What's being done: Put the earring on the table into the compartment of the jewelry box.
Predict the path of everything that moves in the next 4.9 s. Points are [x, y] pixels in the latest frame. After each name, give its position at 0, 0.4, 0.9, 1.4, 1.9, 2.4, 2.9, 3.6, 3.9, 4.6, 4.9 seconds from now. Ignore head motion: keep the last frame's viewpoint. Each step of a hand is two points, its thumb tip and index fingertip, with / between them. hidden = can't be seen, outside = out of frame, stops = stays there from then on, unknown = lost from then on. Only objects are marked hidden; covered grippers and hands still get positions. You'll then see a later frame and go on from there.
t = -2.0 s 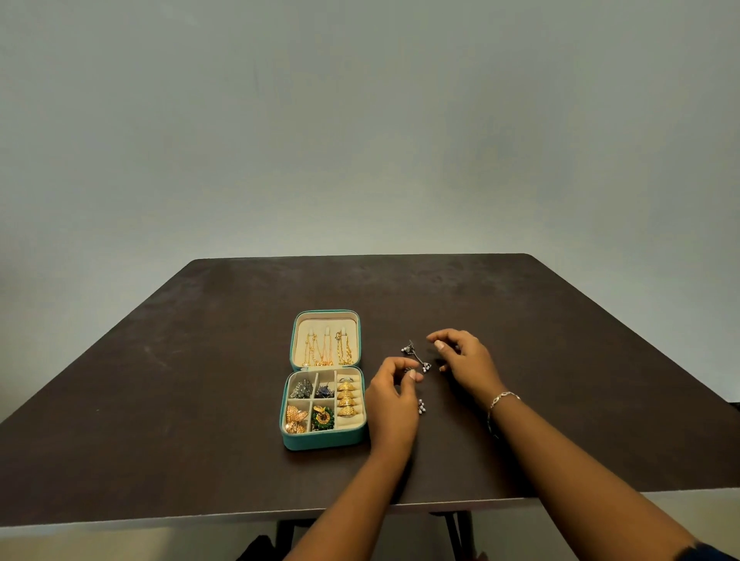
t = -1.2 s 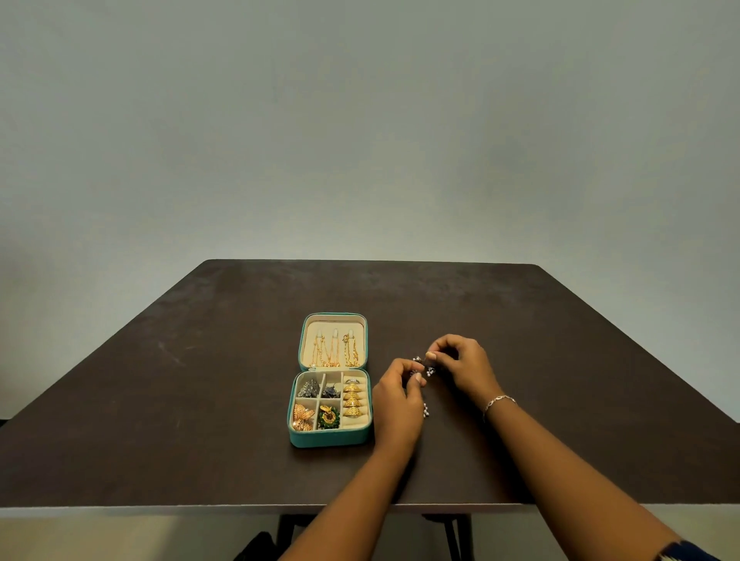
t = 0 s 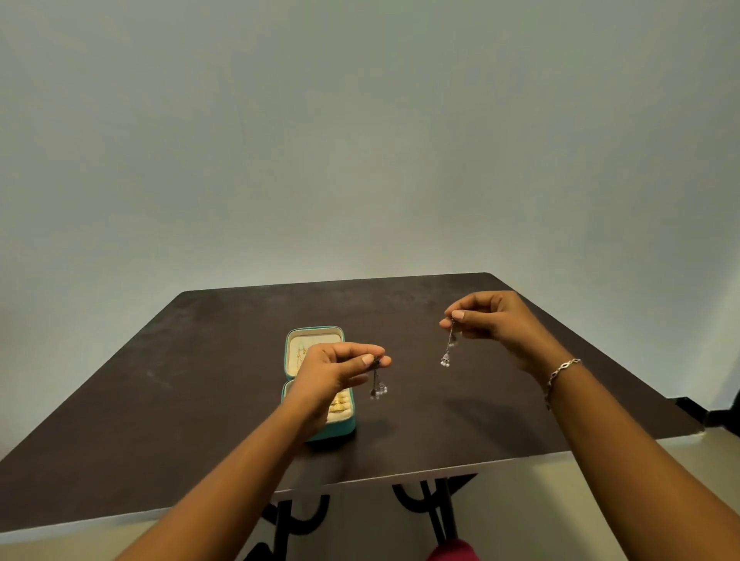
silver dangling crystal earring: [449, 346] [398, 366] [322, 380] [299, 382] hidden hidden hidden hidden hidden hidden hidden
silver dangling crystal earring: [377, 383] [324, 373] [287, 366] [283, 365] [283, 370] [278, 380] [297, 372] [316, 389] hidden hidden hidden
left hand: [371, 355]/[385, 352] [313, 345]/[331, 343] [279, 322]/[297, 334] [280, 327]/[295, 340] [278, 343]/[290, 347] [266, 323]/[284, 347] [268, 326]/[285, 344] [266, 365]/[275, 370] [266, 384]/[271, 370] [281, 381]/[287, 360] [284, 382]/[292, 357]
right hand: [451, 315]/[447, 314] [412, 327]/[405, 328] [338, 347]/[333, 348] [308, 348]/[307, 348] [310, 364]/[305, 364] [280, 354]/[274, 348] [298, 352]/[296, 348] [322, 372]/[311, 372] [333, 366]/[318, 367] [324, 403]/[337, 365] [323, 399]/[343, 358]

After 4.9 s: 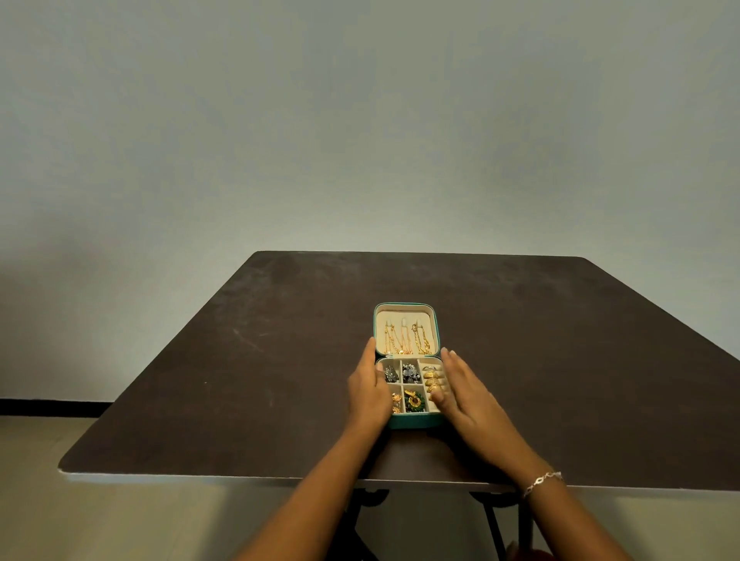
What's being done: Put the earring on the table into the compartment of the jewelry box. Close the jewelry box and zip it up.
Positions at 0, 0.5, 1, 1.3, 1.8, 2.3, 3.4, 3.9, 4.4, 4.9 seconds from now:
left hand: [377, 361]/[384, 334] [380, 361]/[371, 328] [383, 364]/[372, 325] [383, 366]/[367, 322] [384, 341]/[379, 332] [392, 346]/[387, 334] [373, 348]/[379, 347] [357, 392]/[364, 400] [405, 423]/[397, 427] [396, 423]/[374, 341]
right hand: [439, 391]/[442, 342] [470, 327]/[444, 337] [454, 343]/[439, 335] [470, 325]/[445, 330] [441, 367]/[437, 358] [417, 434]/[435, 342] [420, 431]/[436, 342] [420, 430]/[435, 344] [421, 430]/[437, 342] [420, 442]/[424, 439]

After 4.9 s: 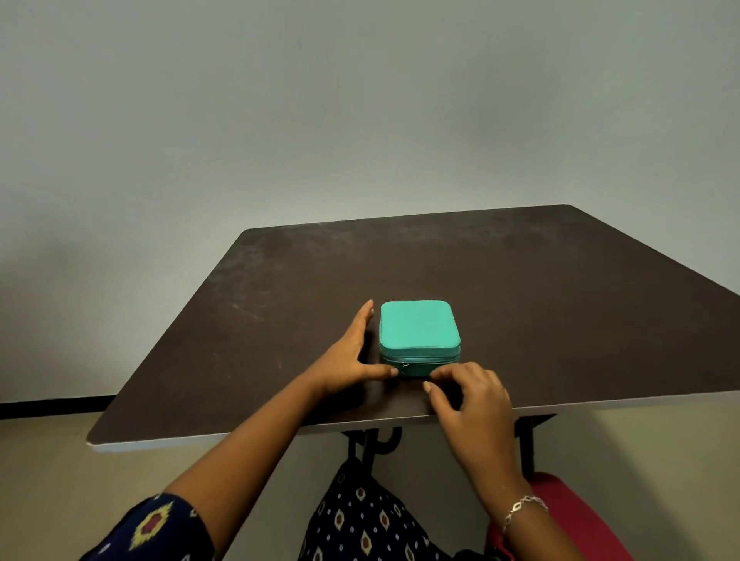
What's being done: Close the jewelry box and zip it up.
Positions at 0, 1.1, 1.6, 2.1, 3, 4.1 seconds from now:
teal zippered jewelry box: [420, 338] [420, 338] [420, 339] [419, 339] [422, 335] [427, 268]
left hand: [401, 370]/[372, 299] [411, 372]/[395, 305] [411, 370]/[394, 306] [411, 371]/[396, 306] [425, 343]/[375, 304] [425, 263]/[408, 263]
right hand: [425, 384]/[428, 381] [433, 382]/[436, 388] [482, 368]/[484, 372] [471, 311]/[470, 316] [473, 290]/[461, 298] [456, 250]/[438, 258]

